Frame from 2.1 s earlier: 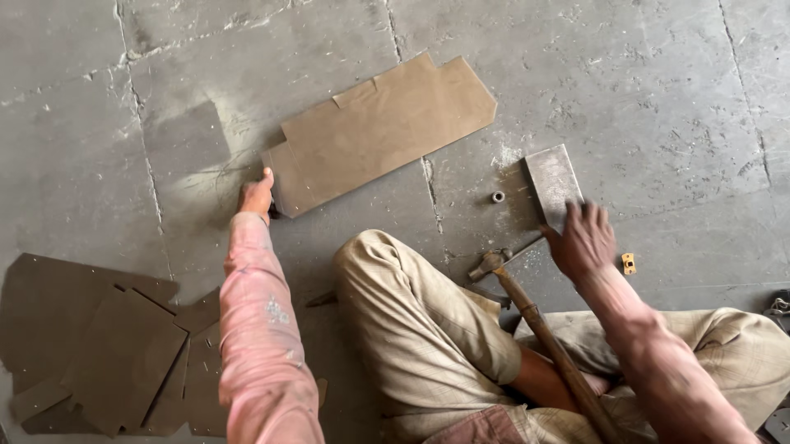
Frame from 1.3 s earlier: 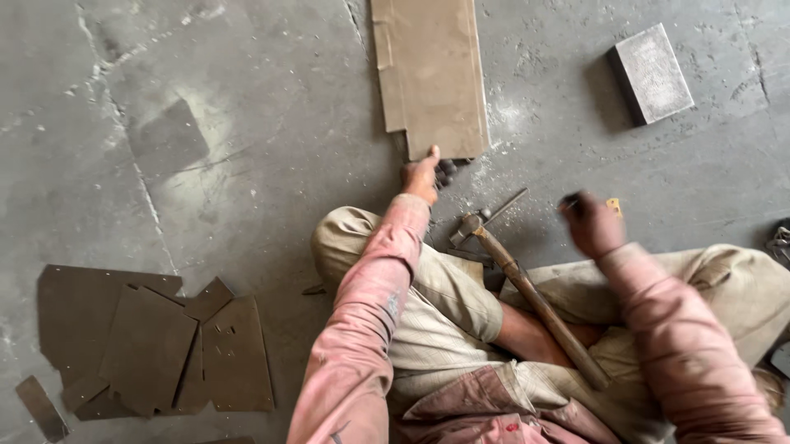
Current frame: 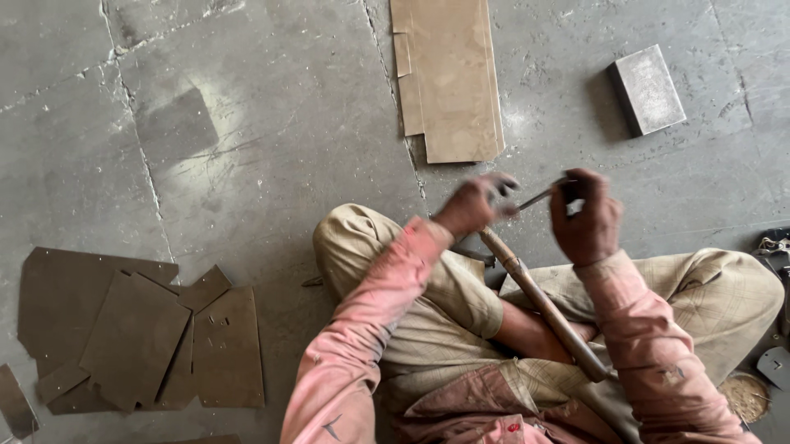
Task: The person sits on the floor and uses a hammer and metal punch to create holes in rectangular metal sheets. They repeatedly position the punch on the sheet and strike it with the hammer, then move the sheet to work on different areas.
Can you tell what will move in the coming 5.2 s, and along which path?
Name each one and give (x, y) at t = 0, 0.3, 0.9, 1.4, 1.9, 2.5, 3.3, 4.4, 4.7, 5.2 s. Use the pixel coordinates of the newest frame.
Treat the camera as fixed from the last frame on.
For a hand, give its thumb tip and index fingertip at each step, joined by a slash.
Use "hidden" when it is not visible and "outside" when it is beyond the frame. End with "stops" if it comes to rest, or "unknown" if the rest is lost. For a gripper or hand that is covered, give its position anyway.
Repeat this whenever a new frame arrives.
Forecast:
long notched brown metal sheet: (446, 55) (446, 55) (446, 55) (443, 61) (443, 59) (438, 59) (438, 59) (443, 53) (456, 53) (466, 54)
ball-peen hammer with wooden handle: (533, 292) (533, 292) (528, 290) (527, 290) (529, 289) (546, 287) (744, 224) (572, 285) (571, 282) (570, 276)
thin metal punch rod: (533, 200) (441, 129) (431, 126) (433, 162) (432, 163) (454, 128) (489, 146) (410, 148) (421, 147) (448, 132)
left hand: (510, 206)/(507, 193) (462, 137)/(463, 141) (448, 130)/(449, 127) (449, 157)/(452, 171) (447, 157)/(449, 165) (466, 134)/(468, 125) (488, 148)/(490, 141) (422, 143)/(412, 155) (444, 153)/(439, 154) (461, 137)/(458, 147)
right hand: (555, 184)/(570, 171) (530, 230)/(544, 210) (515, 296)/(518, 269) (513, 284)/(516, 266) (513, 282)/(516, 262) (531, 285)/(528, 273) (683, 240)/(693, 229) (563, 302)/(557, 295) (559, 290)/(555, 283) (561, 289)/(558, 287)

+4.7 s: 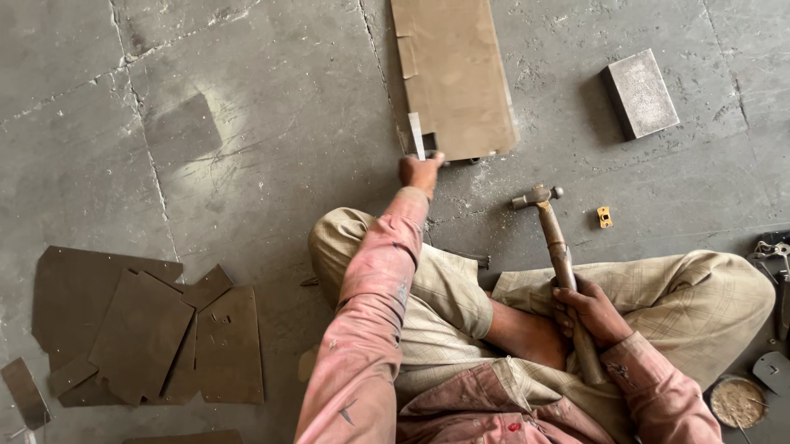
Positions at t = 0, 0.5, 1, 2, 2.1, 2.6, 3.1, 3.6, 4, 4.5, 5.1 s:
long notched brown metal sheet: (452, 54) (462, 55) (450, 58) (450, 58) (450, 58) (463, 51) (463, 41) (432, 46) (440, 42) stops
rectangular steel block: (641, 94) (641, 94) (641, 94) (641, 94) (641, 94) (641, 94) (635, 89) (512, 145) stops
ball-peen hammer with wooden handle: (567, 280) (566, 273) (589, 237) (546, 195) (556, 214) (561, 298) (555, 307) (555, 307) (564, 260) (630, 147) (559, 180)
thin metal punch rod: (420, 148) (447, 132) (469, 129) (473, 138) (461, 142) (427, 120) (431, 107) (431, 124) (437, 112) stops
left hand: (441, 153)/(437, 155) (458, 138)/(455, 147) (477, 137)/(480, 124) (484, 146)/(488, 138) (475, 138)/(472, 136) (449, 118)/(443, 131) (452, 118)/(443, 117) (454, 119)/(443, 119) (458, 112)/(447, 120) stops
right hand: (555, 288)/(551, 282) (557, 287)/(554, 285) (586, 278)/(589, 267) (578, 240)/(588, 225) (570, 253)/(582, 235) (572, 291)/(583, 301) (615, 137)/(668, 93) (539, 244)/(564, 206) (560, 291)/(564, 286) (586, 200)/(596, 195) (558, 198)/(569, 194)

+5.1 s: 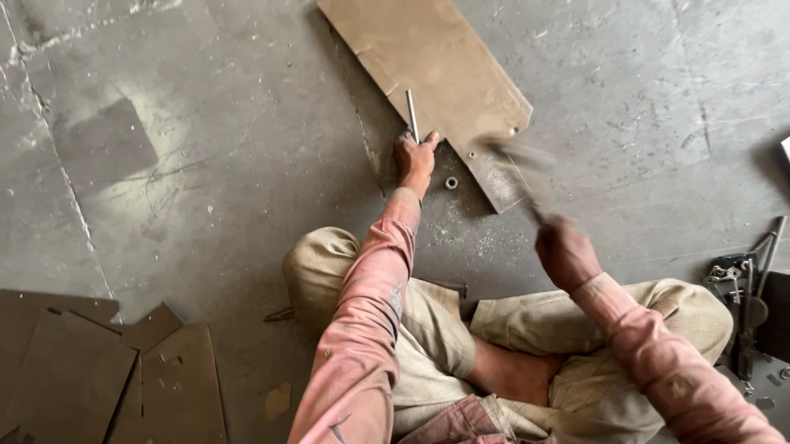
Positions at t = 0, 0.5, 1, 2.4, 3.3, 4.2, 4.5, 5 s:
long notched brown metal sheet: (425, 62) (419, 42) (396, 54) (406, 63) (434, 82) (448, 93) (416, 68) (422, 83)
rectangular steel block: (497, 176) (497, 176) (497, 176) (497, 176) (497, 176) (497, 176) (490, 168) (586, 194)
ball-peen hammer with wooden handle: (541, 212) (521, 218) (531, 266) (576, 207) (531, 318) stops
thin metal punch rod: (415, 130) (400, 130) (369, 135) (378, 129) (416, 154) (354, 182) (384, 135) (397, 147)
left hand: (437, 131)/(423, 137) (420, 130)/(413, 126) (395, 134)/(386, 128) (401, 134)/(391, 131) (424, 141)/(429, 165) (379, 177)/(384, 174) (405, 143)/(399, 152) (414, 150)/(406, 152)
right hand: (540, 230)/(550, 226) (527, 249)/(536, 244) (527, 276)/(525, 278) (555, 223)/(560, 228) (541, 298)/(548, 290) (528, 71)/(502, 65) (475, 194)/(512, 153) (565, 227)/(597, 201)

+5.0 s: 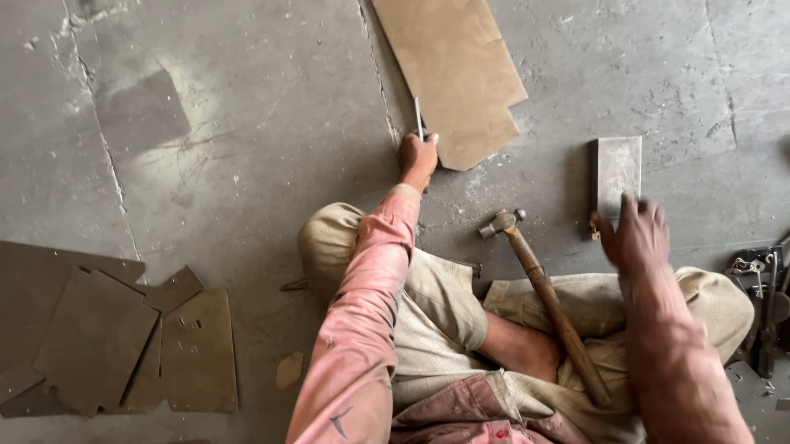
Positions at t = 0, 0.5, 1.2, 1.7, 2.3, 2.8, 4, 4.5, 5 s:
ball-peen hammer with wooden handle: (549, 301) (551, 302) (551, 305) (551, 303) (547, 304) (740, 256) (565, 282) (564, 285) (679, 241)
thin metal punch rod: (420, 131) (419, 127) (425, 131) (416, 122) (474, 141) (478, 154) (434, 157) (434, 162) (469, 147)
left hand: (436, 134)/(428, 136) (430, 129)/(419, 141) (445, 140)/(428, 146) (432, 122)/(423, 138) (481, 145)/(483, 138) (481, 151)/(492, 146) (442, 158)/(438, 161) (442, 160)/(437, 158) (478, 150)/(471, 145)
right hand: (592, 214)/(627, 186) (535, 300)/(549, 260) (536, 302)/(546, 265) (537, 302)/(546, 264) (533, 307)/(532, 299) (661, 280)/(666, 267) (554, 298)/(553, 294) (553, 301)/(552, 294) (633, 296)/(638, 275)

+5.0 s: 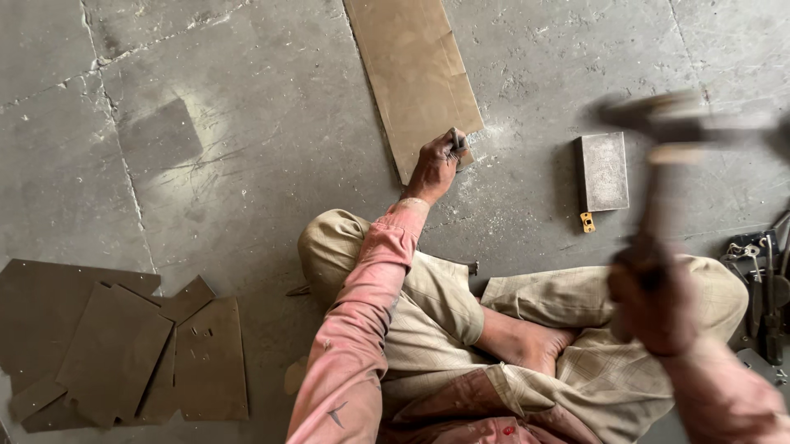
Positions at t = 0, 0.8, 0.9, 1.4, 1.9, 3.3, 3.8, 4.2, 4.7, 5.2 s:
long notched brown metal sheet: (412, 74) (412, 74) (412, 74) (412, 74) (403, 63) (393, 43) (395, 41) (408, 40) (427, 42) (427, 40)
rectangular steel block: (602, 173) (602, 173) (602, 173) (602, 173) (593, 163) (475, 145) stops
ball-peen hammer with wooden handle: (657, 222) (686, 219) (582, 186) (558, 299) (543, 299) (596, 151) (598, 168) (554, 181) (586, 175) (537, 177)
thin metal punch rod: (456, 144) (468, 149) (468, 150) (483, 209) (457, 232) stops
left hand: (466, 147)/(458, 143) (472, 158)/(469, 148) (471, 156)/(472, 144) (481, 203)/(469, 187) (400, 130)/(391, 142) (425, 109)/(398, 122) (425, 110)/(398, 123) (436, 113)/(417, 108) (445, 121)/(426, 111) (446, 119)/(428, 108)
right hand: (614, 273)/(619, 254) (649, 247)/(666, 237) (571, 241)/(586, 228) (555, 282)/(557, 282) (575, 192)/(606, 162) (546, 209)/(549, 198) (545, 196)/(550, 202) (543, 211)/(555, 211) (544, 195)/(548, 195) (542, 208)/(556, 205)

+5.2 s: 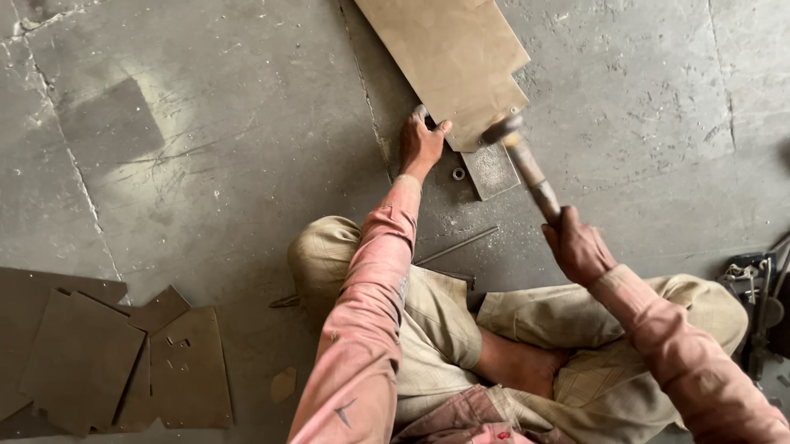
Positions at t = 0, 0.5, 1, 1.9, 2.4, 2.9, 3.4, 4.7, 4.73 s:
long notched brown metal sheet: (444, 48) (443, 52) (396, 60) (477, 133) (490, 128) (494, 121) (500, 124) (485, 124) (485, 124)
ball-peen hammer with wooden handle: (543, 195) (548, 197) (580, 282) (563, 287) (563, 287) (563, 287) (563, 287) (579, 260) (585, 252)
short thick steel chisel: (469, 282) (469, 282) (469, 282) (469, 282) (469, 282) (463, 280) (450, 170) (465, 149) (465, 150)
left hand: (450, 124)/(431, 111) (448, 127)/(432, 115) (357, 120)/(365, 132) (370, 80)/(353, 87) (407, 96)/(405, 81) (451, 276)/(449, 272) (460, 174)/(455, 168) (464, 156)/(470, 139) (463, 157)/(470, 140)
right hand: (547, 230)/(561, 227) (547, 223)/(563, 216) (568, 291)/(572, 299) (594, 175)/(588, 153) (573, 165)/(578, 153) (574, 151)/(582, 142) (575, 159)/(585, 150) (571, 280)/(567, 267) (583, 278)/(580, 264)

